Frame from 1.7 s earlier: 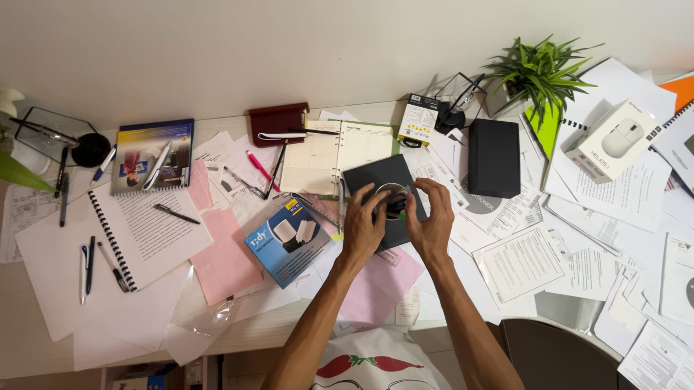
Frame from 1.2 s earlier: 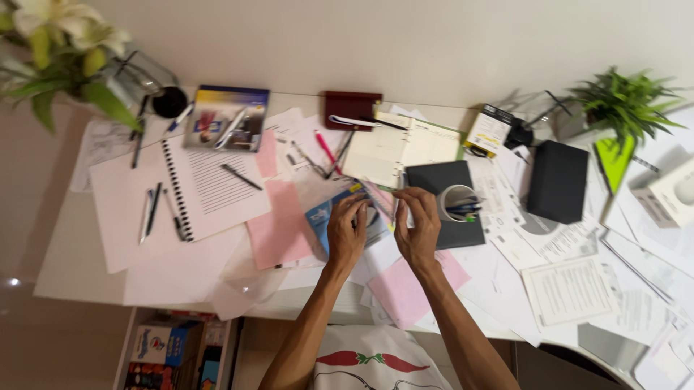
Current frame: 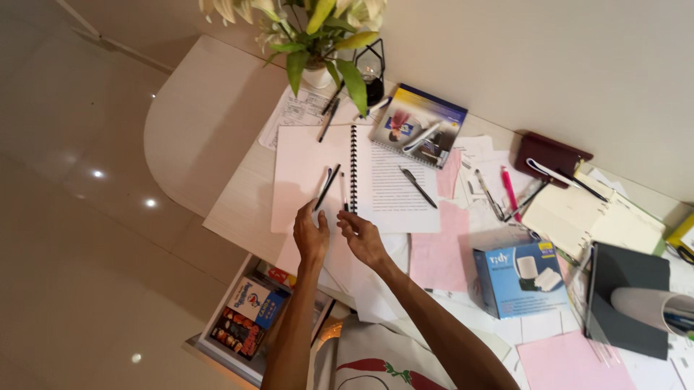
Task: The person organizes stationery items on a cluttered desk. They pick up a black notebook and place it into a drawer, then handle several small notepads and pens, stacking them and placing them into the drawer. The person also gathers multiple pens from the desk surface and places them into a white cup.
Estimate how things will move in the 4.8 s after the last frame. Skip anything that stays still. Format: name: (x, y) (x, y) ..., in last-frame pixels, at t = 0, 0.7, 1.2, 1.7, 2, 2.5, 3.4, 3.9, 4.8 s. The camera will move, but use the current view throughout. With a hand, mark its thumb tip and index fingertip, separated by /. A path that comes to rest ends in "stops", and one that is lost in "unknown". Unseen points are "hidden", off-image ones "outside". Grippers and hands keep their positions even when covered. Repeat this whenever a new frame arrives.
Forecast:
white and blue pen: (322, 186) (319, 188) (333, 194) (388, 200) (453, 219) (578, 260) (675, 283) (665, 281) outside
slim black pen: (326, 187) (326, 187) (341, 191) (397, 194) (461, 216) (627, 283) (690, 296) hidden hidden
left hand: (322, 212)/(315, 200) (320, 203)/(316, 195) (333, 206)/(331, 199) (386, 211)/(385, 202) (446, 228)/(445, 219) (563, 271)/(561, 266) (653, 287)/(654, 280) (640, 288)/(643, 278) (652, 302)/(666, 297)
right hand: (344, 222)/(341, 212) (327, 205)/(329, 202) (337, 204)/(335, 205) (391, 205)/(389, 204) (454, 224)/(454, 220) (604, 282)/(611, 280) (687, 292)/(692, 286) outside outside

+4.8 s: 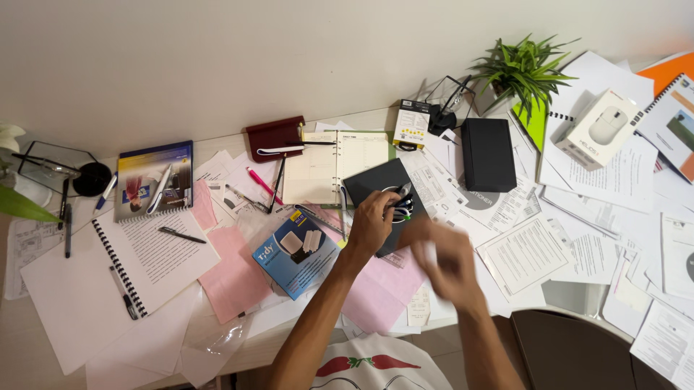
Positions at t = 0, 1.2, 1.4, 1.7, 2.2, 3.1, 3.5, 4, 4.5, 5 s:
clear pen with black grip: (123, 292) (123, 292) (123, 292) (123, 292) (131, 298) (161, 276) (183, 261) (252, 236) (353, 203) (382, 196)
dark gray click pen: (182, 235) (182, 235) (182, 235) (182, 235) (198, 241) (191, 255) (209, 252) (273, 233) (367, 199) (391, 191)
left hand: (392, 205)/(397, 196) (282, 253)/(281, 245) (250, 267)/(243, 255) (183, 284)/(178, 276) (162, 301)/(140, 296) (175, 277)/(174, 270) (194, 261)/(197, 251) (262, 241)/(264, 233) (354, 211)/(356, 200) (386, 195)/(385, 187)
right hand: (415, 241)/(412, 245) (289, 284)/(276, 301) (216, 260)/(207, 273) (190, 267)/(181, 271) (193, 257)/(191, 243) (186, 258)/(190, 257) (206, 256)/(207, 254) (271, 242)/(274, 235) (363, 212)/(366, 202) (394, 195)/(396, 187)

